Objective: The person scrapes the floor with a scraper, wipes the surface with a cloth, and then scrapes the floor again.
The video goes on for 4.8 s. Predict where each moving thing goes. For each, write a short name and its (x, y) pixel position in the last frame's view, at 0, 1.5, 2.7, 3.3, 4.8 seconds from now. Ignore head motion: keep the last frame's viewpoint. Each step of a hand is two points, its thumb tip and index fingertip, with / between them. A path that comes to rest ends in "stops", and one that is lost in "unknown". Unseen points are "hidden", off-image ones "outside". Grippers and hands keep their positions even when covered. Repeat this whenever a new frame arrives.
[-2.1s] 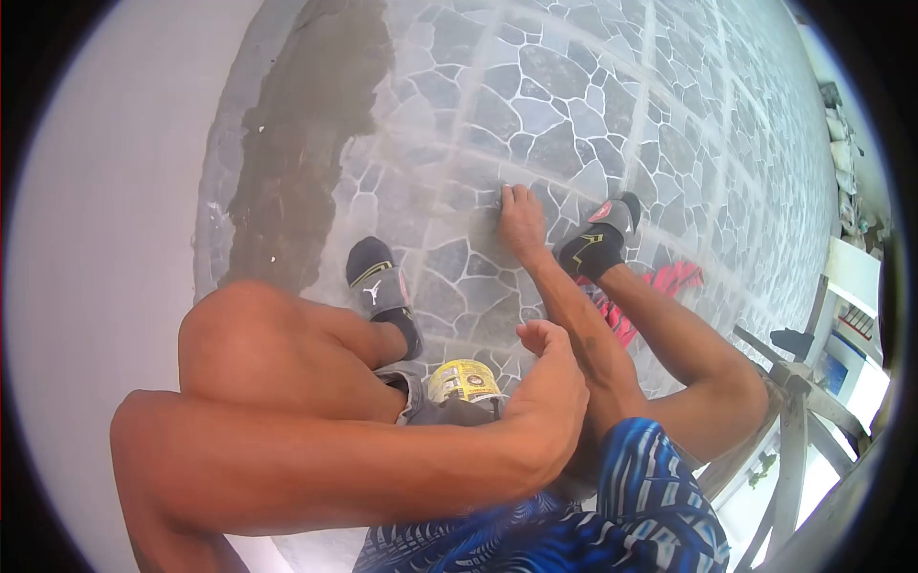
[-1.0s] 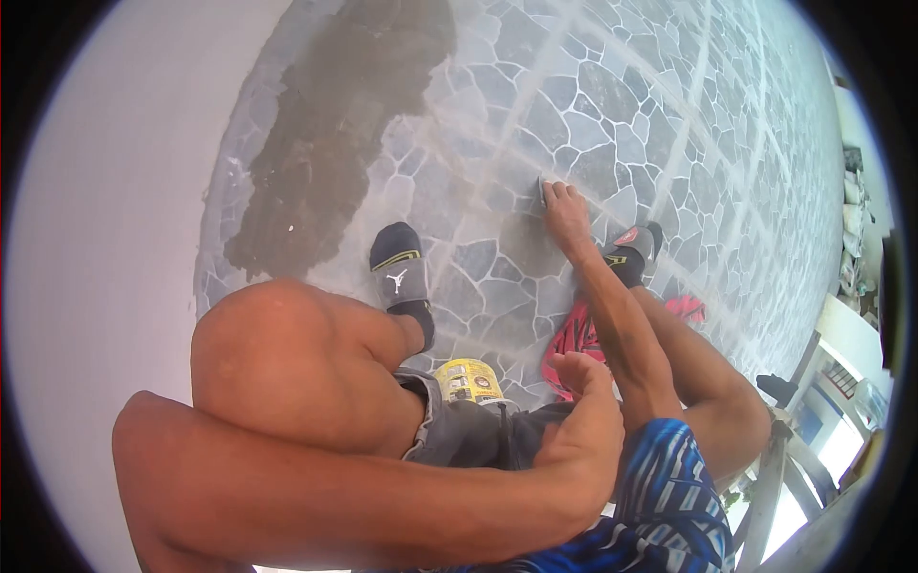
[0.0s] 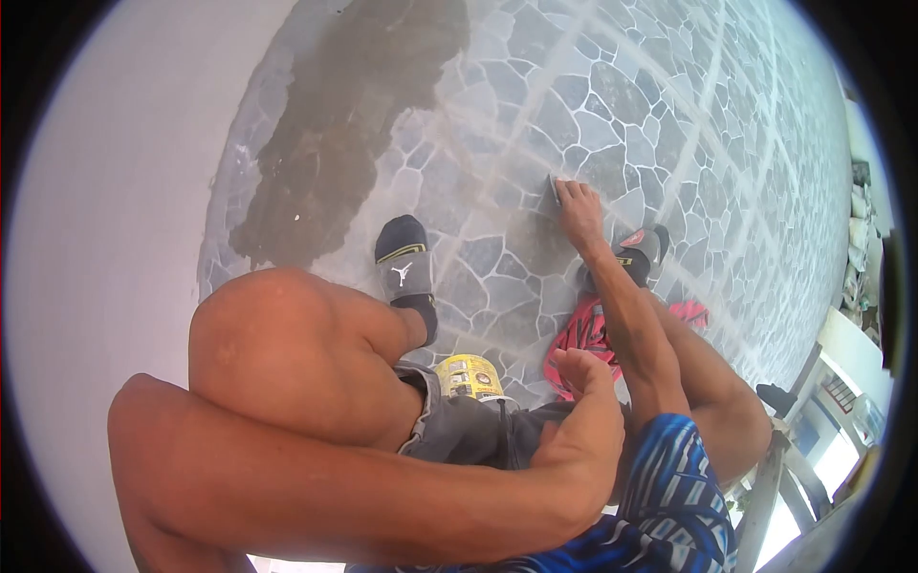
flat metal scraper: (556, 191) (588, 165) (554, 207) (564, 171) (757, 262)
left hand: (436, 407)/(437, 363) (472, 408)/(427, 400) (475, 393)/(456, 382) (540, 297)/(628, 328) (565, 391)/(575, 370)
right hand: (566, 200)/(558, 178) (581, 159)/(577, 152) (541, 214)/(541, 201) (570, 181)/(566, 164) (758, 258)/(748, 235)

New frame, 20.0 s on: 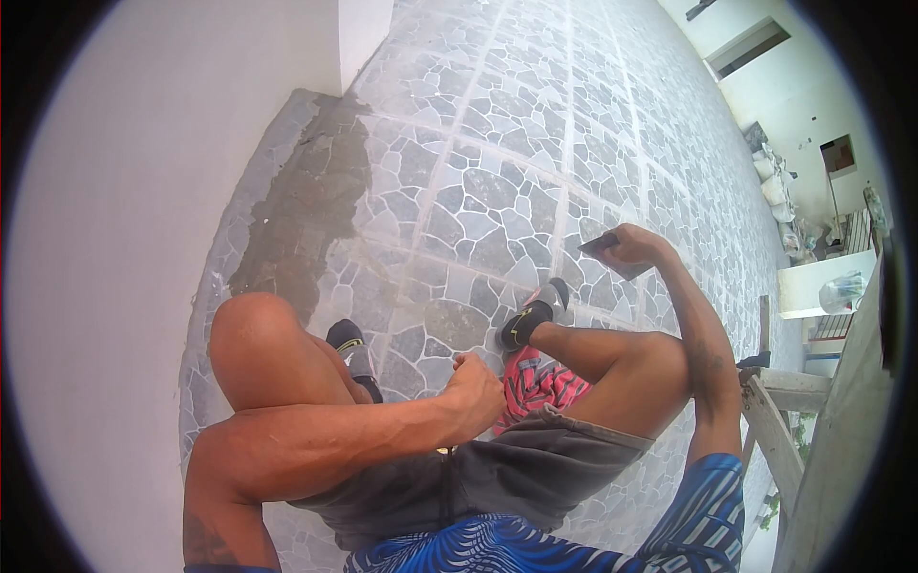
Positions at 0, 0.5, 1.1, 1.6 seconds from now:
flat metal scraper: (612, 254) (613, 253) (608, 252) (561, 247)
left hand: (478, 403)/(473, 394) (477, 405)/(474, 394) (485, 383)/(482, 373) (544, 274)/(535, 244)
right hand: (611, 252)/(604, 244) (609, 252)/(602, 244) (608, 252)/(599, 244) (562, 268)/(547, 258)

